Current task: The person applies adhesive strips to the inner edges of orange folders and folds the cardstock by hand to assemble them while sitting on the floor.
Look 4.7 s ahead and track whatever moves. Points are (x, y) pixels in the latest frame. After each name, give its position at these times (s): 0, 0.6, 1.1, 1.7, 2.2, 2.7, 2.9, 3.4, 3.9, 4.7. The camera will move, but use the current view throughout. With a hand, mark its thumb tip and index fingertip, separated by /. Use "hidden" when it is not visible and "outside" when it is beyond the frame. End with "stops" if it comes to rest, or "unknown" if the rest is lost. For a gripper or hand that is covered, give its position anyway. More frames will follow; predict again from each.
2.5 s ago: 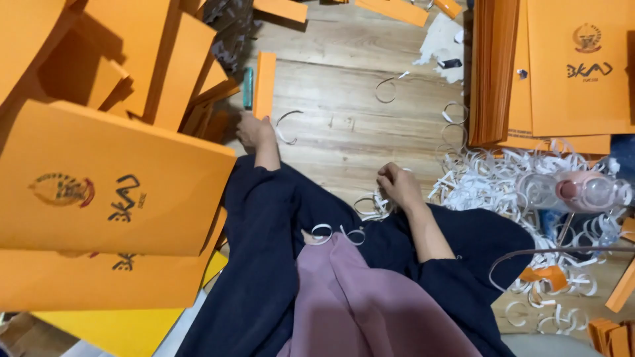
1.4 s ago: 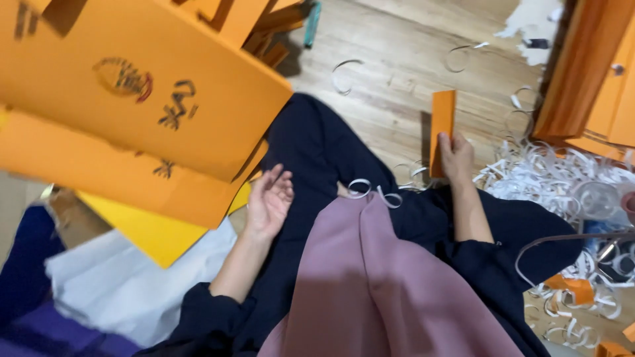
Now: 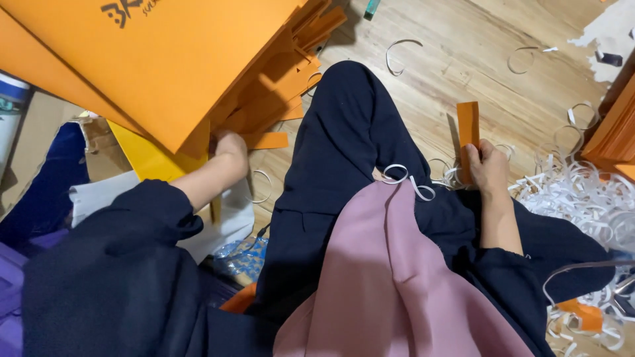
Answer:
folded orange cardstock strip: (468, 141) (468, 143) (464, 144) (481, 127) (363, 19) stops
left hand: (230, 151)/(229, 153) (286, 127)/(270, 119) (297, 118)/(287, 100) (291, 136)/(297, 136) (426, 168)/(424, 159) outside outside (621, 1)/outside outside outside
right hand: (467, 146)/(474, 154) (470, 147)/(474, 151) (467, 149)/(471, 152) (495, 135)/(499, 128) (421, 59)/(435, 33) (494, 81)/(521, 55) (499, 79)/(530, 52) (509, 75)/(537, 51) (504, 80)/(528, 59) (509, 78)/(534, 56)

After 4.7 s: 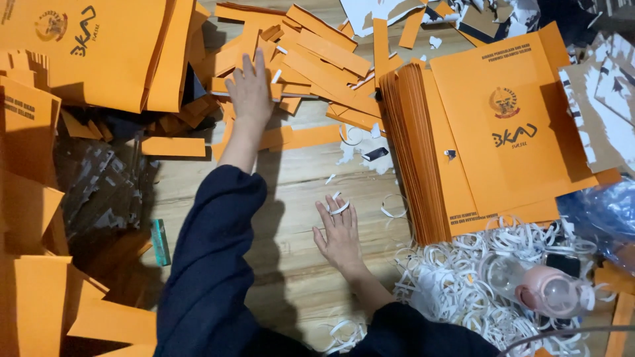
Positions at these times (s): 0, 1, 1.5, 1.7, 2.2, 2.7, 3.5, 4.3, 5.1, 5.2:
orange printed folder: (506, 121) (511, 122) (330, 207) (253, 290) (296, 300) (298, 280) (257, 238) (250, 253) stops
left hand: (270, 103)/(257, 49) (294, 285)/(275, 247) outside/(282, 272) (249, 299)/(235, 289) (230, 309)/(226, 291) (290, 296)/(271, 258) (145, 287)/(147, 268) outside/(252, 339) outside/(273, 339) outside/(293, 332)
right hand: (315, 228)/(317, 203) (501, 163)/(502, 161) (355, 328)/(324, 322) outside (353, 336)/(353, 323) (297, 330)/(296, 332) (383, 208)/(386, 200) outside (543, 312)/(582, 310) (527, 302)/(549, 306)

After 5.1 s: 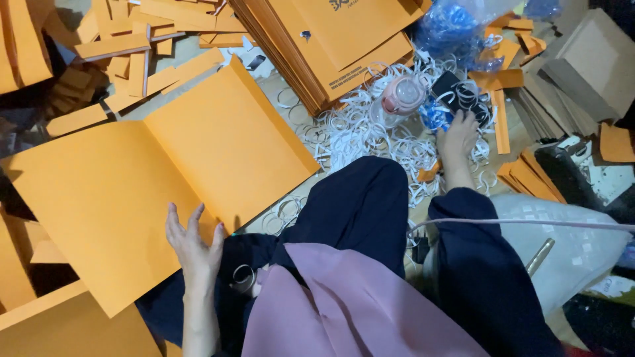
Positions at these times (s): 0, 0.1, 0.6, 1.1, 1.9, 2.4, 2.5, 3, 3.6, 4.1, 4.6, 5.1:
thin white tape roll: hidden hidden hidden hidden hidden hidden hidden hidden (432, 159) (415, 160) (321, 76) (229, 13)
clump of white backing paper curls: hidden hidden hidden hidden hidden hidden hidden (440, 150) (458, 166) (448, 168) (460, 181) (455, 191)
left hand: (221, 225)/(202, 207) (235, 217)/(218, 198) (240, 217)/(227, 199) (248, 216)/(236, 200) (259, 223)/(251, 206) (273, 234)/(267, 214) (275, 234)/(269, 215) (274, 238)/(268, 218) (275, 233)/(272, 217) (333, 167)/(337, 154) (306, 86)/(306, 86) (220, 21)/(216, 25)
right hand: (439, 129)/(460, 111) (428, 129)/(441, 122) (442, 127)/(445, 122) (451, 105)/(456, 108) (462, 119)/(466, 114) (415, 207)/(433, 187) (409, 209)/(420, 190) (430, 169)/(437, 157) (447, 167)/(455, 156) (444, 161)/(433, 137) (448, 167)/(453, 168) (476, 136)/(471, 130)

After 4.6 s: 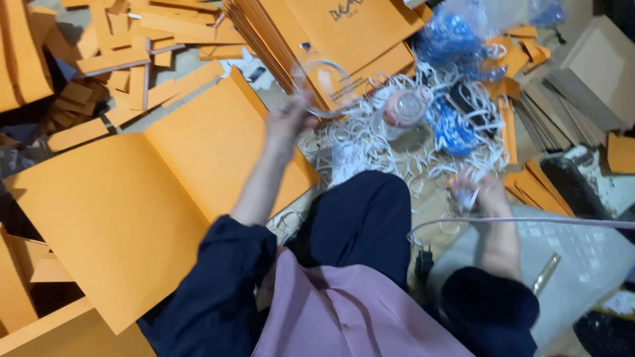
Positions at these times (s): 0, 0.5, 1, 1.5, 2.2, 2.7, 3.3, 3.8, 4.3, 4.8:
thin white tape roll: (323, 88) (231, 24) outside outside outside hidden hidden hidden hidden hidden
tape roll in blue plastic wrap: hidden hidden (447, 121) (458, 104) (391, 63) outside outside hidden hidden hidden
left hand: (308, 100)/(308, 99) (222, 33)/(218, 37) (244, 44)/(231, 39) (239, 149)/(236, 137) (367, 67)/(370, 60) outside (211, 63)/(213, 42) (175, 91)/(167, 89) (190, 91)/(172, 62) (116, 50)/(114, 47)
right hand: (452, 178)/(457, 179) (481, 148)/(476, 141) (428, 125)/(435, 123) (433, 123)/(451, 117) (480, 100)/(467, 105) unknown

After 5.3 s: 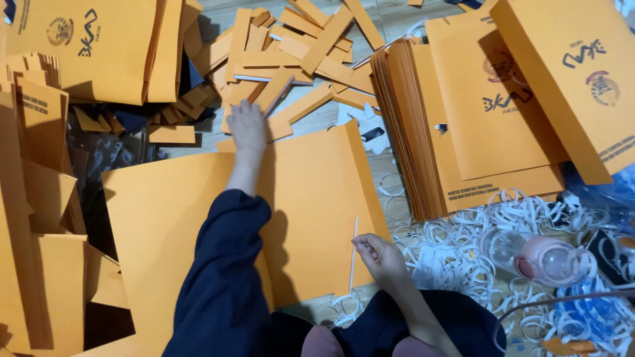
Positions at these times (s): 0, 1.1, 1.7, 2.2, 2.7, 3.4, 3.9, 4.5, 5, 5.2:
left hand: (270, 117)/(257, 108) (316, 96)/(321, 89) (321, 81)/(318, 81) (261, 82)/(265, 77) (277, 81)/(285, 81) (301, 67)/(301, 70) (318, 80)/(325, 79) (342, 88)/(344, 79) (313, 115)/(310, 122) (315, 146)/(310, 133)

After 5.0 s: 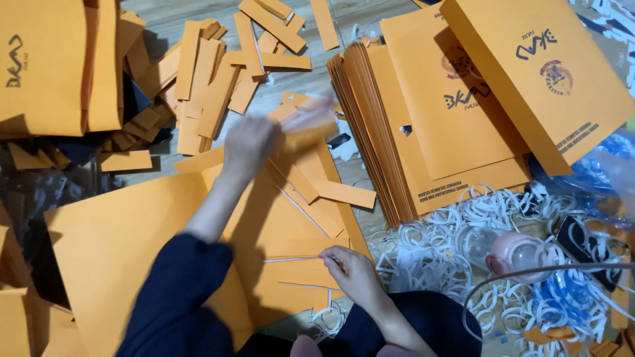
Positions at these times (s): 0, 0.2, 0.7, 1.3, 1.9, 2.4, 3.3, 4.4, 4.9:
bunch of orange strips with white adhesive: (310, 236) (310, 236) (310, 236) (306, 228) (296, 249) (295, 272) outside outside outside
left hand: (273, 128)/(271, 136) (280, 159)/(273, 147) (264, 106)/(264, 84) (315, 321)/(314, 300) (299, 304)/(270, 286) (295, 284)/(296, 278) outside outside outside
right hand: (327, 259)/(321, 256) (325, 263)/(318, 261) (330, 250)/(326, 248) (320, 208)/(320, 188) (296, 213)/(296, 190) (298, 276)/(307, 254) (273, 258)/(269, 244) (304, 280)/(296, 275) (309, 278)/(311, 263)

